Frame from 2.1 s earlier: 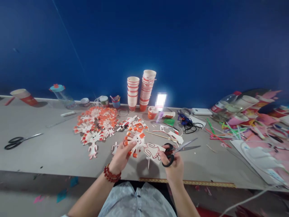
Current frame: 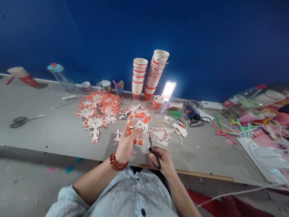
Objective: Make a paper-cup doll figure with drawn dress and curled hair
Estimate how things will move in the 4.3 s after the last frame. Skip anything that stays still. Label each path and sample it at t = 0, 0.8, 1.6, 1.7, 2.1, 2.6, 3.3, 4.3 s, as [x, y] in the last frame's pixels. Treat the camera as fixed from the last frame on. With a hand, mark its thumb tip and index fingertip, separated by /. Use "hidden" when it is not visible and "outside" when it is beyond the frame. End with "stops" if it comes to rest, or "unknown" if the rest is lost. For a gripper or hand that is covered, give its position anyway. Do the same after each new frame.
left hand: [143, 128]/[140, 128] [143, 128]/[140, 127] [142, 126]/[137, 127] [141, 125]/[136, 127] [142, 126]/[137, 126] [142, 126]/[136, 129] [141, 125]/[137, 123] [142, 126]/[138, 122]
right hand: [149, 153]/[153, 161] [148, 151]/[152, 160] [146, 154]/[150, 160] [147, 154]/[150, 162] [149, 156]/[151, 166] [146, 154]/[152, 163] [151, 157]/[152, 168] [149, 156]/[154, 166]

